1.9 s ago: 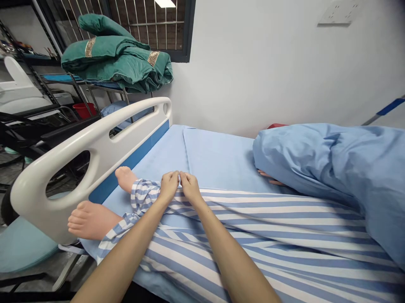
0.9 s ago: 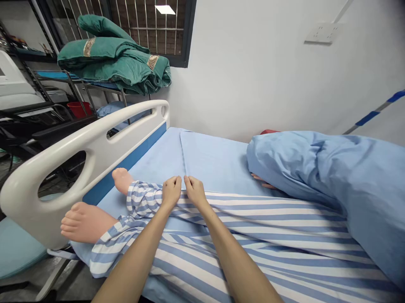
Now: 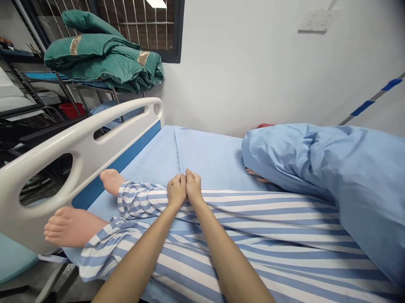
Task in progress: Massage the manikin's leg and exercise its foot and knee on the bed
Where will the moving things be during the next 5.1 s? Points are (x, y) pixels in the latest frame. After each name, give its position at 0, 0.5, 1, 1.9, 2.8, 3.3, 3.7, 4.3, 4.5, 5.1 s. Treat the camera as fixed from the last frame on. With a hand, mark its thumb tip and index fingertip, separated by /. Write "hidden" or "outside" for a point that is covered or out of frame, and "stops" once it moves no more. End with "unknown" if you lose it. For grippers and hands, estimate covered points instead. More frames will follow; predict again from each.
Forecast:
left hand: (182, 176)/(185, 185) (183, 178)/(185, 187) (187, 179)/(188, 188) (195, 176)/(198, 183) (200, 175)/(198, 184) (211, 176)/(212, 185) (210, 176)/(212, 184) (211, 179)/(210, 188) (218, 176)/(216, 185) (230, 178)/(232, 188)
right hand: (187, 170)/(188, 181) (185, 167)/(192, 179) (192, 173)/(193, 185) (199, 171)/(203, 180) (214, 172)/(212, 184) (216, 172)/(215, 181) (216, 169)/(216, 180) (233, 174)/(233, 187) (235, 172)/(234, 186) (238, 173)/(239, 184)

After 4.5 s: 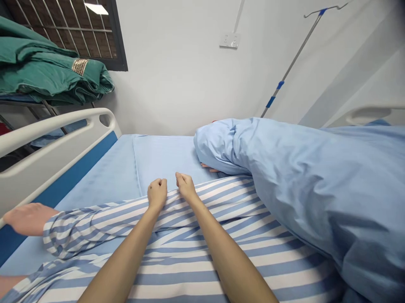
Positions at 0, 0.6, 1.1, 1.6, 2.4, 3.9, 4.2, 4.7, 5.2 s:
left hand: (164, 179)/(163, 188) (176, 178)/(179, 187) (177, 179)/(179, 189) (184, 176)/(182, 186) (192, 175)/(195, 182) (87, 250)/(73, 273) (84, 255)/(77, 274) (80, 255)/(78, 272) (60, 268)/(65, 274)
right hand: (177, 172)/(179, 184) (180, 171)/(182, 181) (191, 170)/(194, 181) (195, 170)/(196, 181) (196, 168)/(199, 178) (200, 174)/(205, 183) (180, 185)/(186, 195) (84, 270)/(88, 272) (83, 275)/(87, 278)

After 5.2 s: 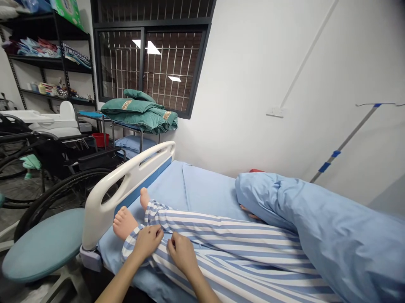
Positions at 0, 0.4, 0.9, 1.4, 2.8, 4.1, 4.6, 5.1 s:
left hand: (160, 229)/(158, 236) (160, 227)/(159, 232) (168, 231)/(166, 239) (165, 231)/(166, 236) (174, 228)/(175, 238) (184, 224)/(183, 238) (183, 233)/(185, 241) (184, 233)/(185, 245)
right hand: (173, 239)/(172, 243) (174, 240)/(172, 244) (175, 232)/(173, 243) (170, 228)/(168, 238) (178, 229)/(175, 239) (188, 233)/(185, 245) (188, 233)/(187, 245) (195, 235)/(195, 249)

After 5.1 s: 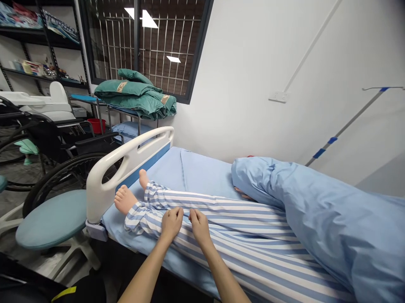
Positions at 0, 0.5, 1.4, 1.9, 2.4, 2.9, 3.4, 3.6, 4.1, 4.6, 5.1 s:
left hand: (181, 208)/(182, 218) (184, 207)/(181, 217) (193, 211)/(194, 222) (196, 214)/(195, 224) (202, 207)/(200, 218) (203, 213)/(205, 224) (204, 216)/(205, 226) (205, 217)/(205, 226) (217, 215)/(217, 226) (216, 219)/(218, 229) (219, 220)/(219, 231)
right hand: (191, 209)/(191, 221) (194, 211)/(193, 222) (196, 209)/(196, 219) (202, 215)/(202, 227) (205, 214)/(205, 225) (207, 214)/(206, 223) (214, 221)/(215, 234) (214, 220)/(216, 233) (221, 219)/(218, 229) (230, 221)/(233, 235) (237, 230)/(238, 243)

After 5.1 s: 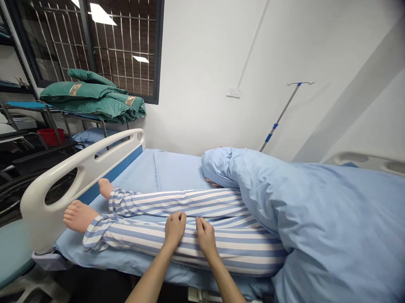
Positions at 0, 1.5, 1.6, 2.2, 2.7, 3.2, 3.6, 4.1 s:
left hand: (183, 214)/(184, 224) (207, 217)/(209, 229) (214, 212)/(214, 226) (211, 222)/(215, 232) (213, 223)/(215, 235) (153, 210)/(151, 221) (132, 214)/(131, 220) (130, 217)/(131, 218)
right hand: (197, 218)/(199, 230) (213, 220)/(214, 230) (217, 219)/(216, 229) (215, 217)/(217, 228) (223, 220)/(226, 232) (222, 221)/(226, 233) (219, 221)/(224, 233) (147, 209)/(153, 220)

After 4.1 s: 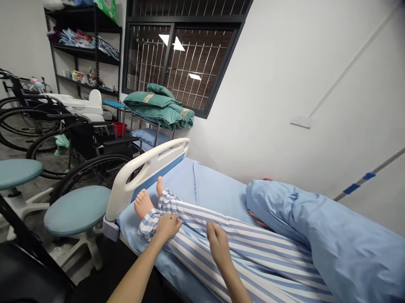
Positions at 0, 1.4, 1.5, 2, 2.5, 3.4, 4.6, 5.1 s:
left hand: (178, 220)/(177, 222) (181, 216)/(182, 217) (180, 216)/(182, 216) (184, 215)/(184, 223) (190, 214)/(190, 225) (195, 219)/(196, 232) (207, 224)/(206, 236) (206, 225)/(207, 236)
right hand: (208, 223)/(210, 237) (185, 215)/(181, 225) (185, 215)/(180, 224) (195, 220)/(195, 234) (196, 222)/(193, 235) (199, 224)/(198, 235) (211, 227)/(206, 236) (212, 226)/(213, 239)

